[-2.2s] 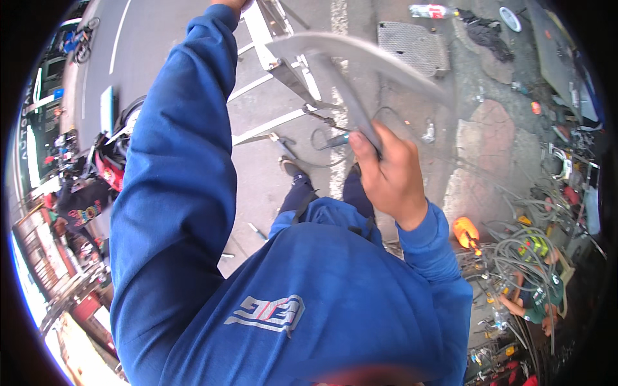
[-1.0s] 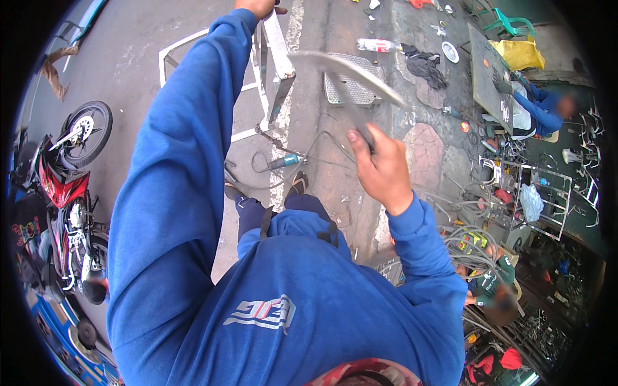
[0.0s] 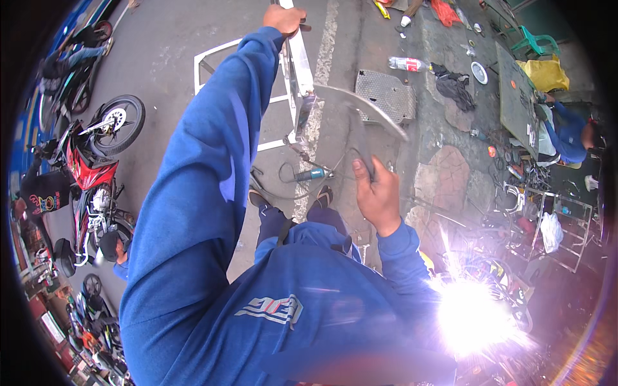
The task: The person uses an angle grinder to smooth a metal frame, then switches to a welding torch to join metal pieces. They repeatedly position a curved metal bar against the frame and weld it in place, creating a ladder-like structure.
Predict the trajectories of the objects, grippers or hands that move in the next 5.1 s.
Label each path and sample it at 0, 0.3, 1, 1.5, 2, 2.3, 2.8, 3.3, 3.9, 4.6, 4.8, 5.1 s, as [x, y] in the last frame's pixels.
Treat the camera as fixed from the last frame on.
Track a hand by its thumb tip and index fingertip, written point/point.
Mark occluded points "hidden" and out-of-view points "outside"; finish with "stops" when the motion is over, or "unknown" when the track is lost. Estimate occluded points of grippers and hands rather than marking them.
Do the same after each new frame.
metal chipping hammer: [359, 118] [361, 125] [369, 129] [345, 126] [370, 131] [346, 125] [359, 134] [356, 107] [360, 102] [365, 101] [355, 108] [422, 125]
ladder-like steel frame: [297, 85] [296, 86] [294, 86] [285, 88] [282, 90] [280, 91] [290, 93] [299, 90] [308, 87] [304, 87] stops
left hand: [294, 15]/[297, 18] [297, 18]/[297, 20] [298, 15]/[295, 20] [290, 15]/[290, 17] [286, 17]/[286, 21] [282, 15]/[284, 19] [288, 10]/[289, 14] [298, 10]/[301, 14] stops
right hand: [356, 162]/[363, 166] [358, 165]/[361, 169] [354, 168]/[356, 174] [341, 171]/[339, 179] [343, 175]/[337, 182] [344, 169]/[343, 173] [349, 175]/[348, 176] [361, 163]/[366, 167] [368, 159]/[374, 164] [371, 161]/[375, 160] [369, 159]/[372, 162] [399, 164]/[394, 158]

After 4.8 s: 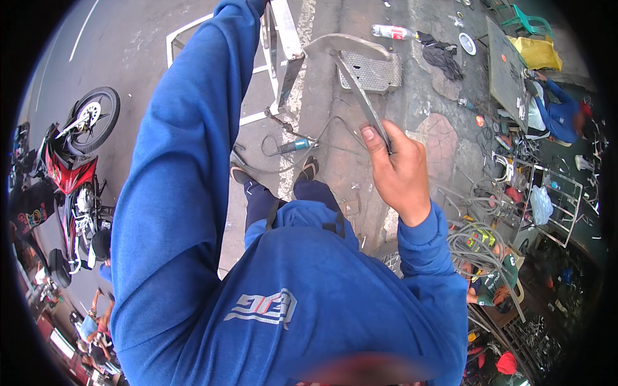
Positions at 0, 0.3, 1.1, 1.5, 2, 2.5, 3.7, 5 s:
metal chipping hammer: [348, 73] [424, 93] [375, 90] [347, 82] [337, 83] [361, 87] [339, 85] [325, 122]
ladder-like steel frame: [285, 56] [286, 57] [289, 64] [287, 64] [283, 65] [283, 66] [280, 64] [229, 85]
right hand: [366, 130]/[368, 133] [399, 136]/[392, 129] [346, 126]/[347, 115] [339, 124]/[341, 115] [337, 127]/[336, 117] [340, 127]/[339, 115] [333, 128]/[332, 115] [330, 144]/[324, 146]

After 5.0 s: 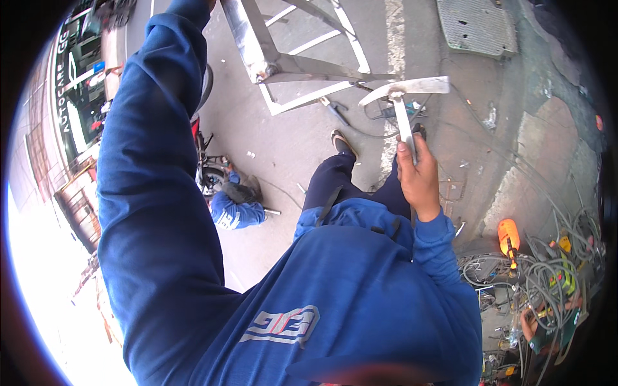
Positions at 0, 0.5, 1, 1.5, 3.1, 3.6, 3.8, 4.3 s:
metal chipping hammer: [400, 109] [389, 95] [408, 97] [414, 112] [380, 150] [305, 170] [316, 181] [310, 176]
ladder-like steel frame: [295, 60] [267, 60] [271, 64] [292, 49] outside [324, 42] stops
left hand: outside outside outside outside outside [305, 177]/[323, 173] [313, 173]/[323, 173] [312, 170]/[318, 176]
right hand: [402, 141]/[399, 139] [370, 140]/[362, 134] [364, 143]/[357, 133] [348, 147]/[347, 135] [365, 169]/[380, 155] [318, 202]/[318, 181] [344, 168]/[349, 166] [352, 122]/[360, 111]

